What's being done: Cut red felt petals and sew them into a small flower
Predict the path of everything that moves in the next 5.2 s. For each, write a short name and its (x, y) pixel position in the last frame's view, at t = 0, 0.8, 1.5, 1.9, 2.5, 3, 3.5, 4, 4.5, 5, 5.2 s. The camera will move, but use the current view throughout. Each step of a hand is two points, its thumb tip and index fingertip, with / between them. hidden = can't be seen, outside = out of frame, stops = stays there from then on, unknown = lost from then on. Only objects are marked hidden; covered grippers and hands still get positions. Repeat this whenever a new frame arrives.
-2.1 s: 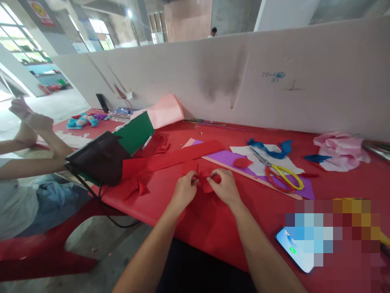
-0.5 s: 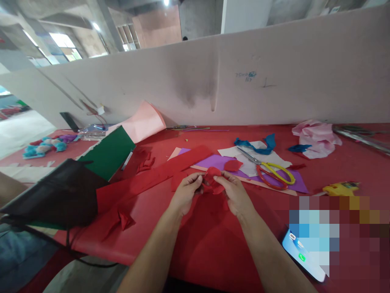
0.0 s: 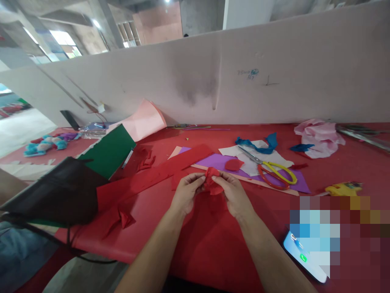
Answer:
left hand: (207, 178)/(207, 176) (209, 180)/(208, 178) (212, 184)/(211, 177) (209, 181)/(209, 178) (211, 179)/(211, 179) (213, 182)/(214, 180) (213, 183)/(212, 180) (212, 183)/(209, 182) (214, 183)/(213, 179) (211, 182)/(211, 181) (211, 181)/(211, 181)

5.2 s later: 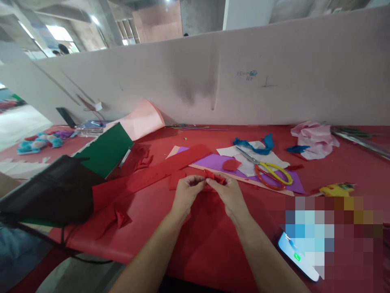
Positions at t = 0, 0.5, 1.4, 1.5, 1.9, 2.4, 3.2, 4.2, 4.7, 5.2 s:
left hand: (209, 181)/(208, 181) (208, 181)/(206, 181) (208, 182)/(204, 182) (208, 182)/(203, 183) (207, 182)/(200, 181) (208, 182)/(203, 180) (206, 185)/(202, 182) (208, 183)/(209, 182) (209, 183)/(207, 182) (209, 183)/(205, 182)

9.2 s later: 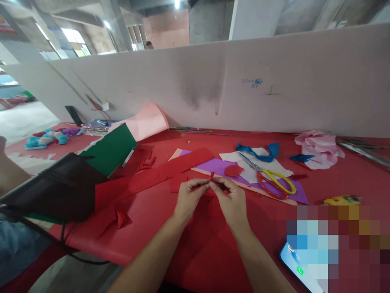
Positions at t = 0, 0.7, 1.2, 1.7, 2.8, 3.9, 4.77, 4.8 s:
left hand: (210, 185)/(211, 182) (210, 186)/(208, 183) (209, 186)/(210, 182) (212, 187)/(213, 185) (214, 189)/(216, 190) (209, 182)/(209, 185) (214, 188)/(212, 188) (214, 189)/(212, 188)

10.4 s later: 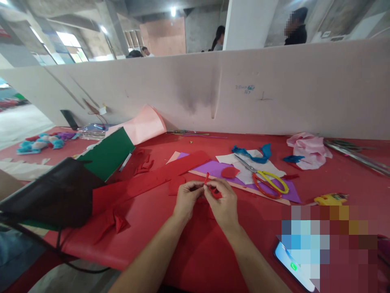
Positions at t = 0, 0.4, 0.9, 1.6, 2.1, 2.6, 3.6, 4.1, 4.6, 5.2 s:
small red felt petal: (207, 179) (207, 178) (203, 179) (205, 180) (209, 184) (217, 190) (221, 193) (221, 193) (221, 192) (217, 189)
yellow hot glue gun: (331, 201) (331, 201) (331, 201) (331, 201) (332, 203) (363, 218) (257, 215) (262, 218) (337, 206) (331, 212)
left hand: (207, 188)/(206, 186) (206, 189)/(206, 186) (206, 186)/(202, 186) (209, 190)/(204, 186) (211, 193)/(206, 190) (216, 197)/(214, 194) (219, 201)/(216, 200) (218, 201)/(215, 200) (216, 200)/(215, 198) (215, 197)/(214, 198)
right hand: (209, 186)/(206, 186) (206, 189)/(200, 182) (214, 183)/(213, 181) (222, 200)/(219, 190) (335, 212)/(343, 211) (337, 224)/(341, 240) (248, 222)/(256, 241) (254, 223)/(260, 241) (338, 212)/(341, 210) (220, 194)/(214, 190)

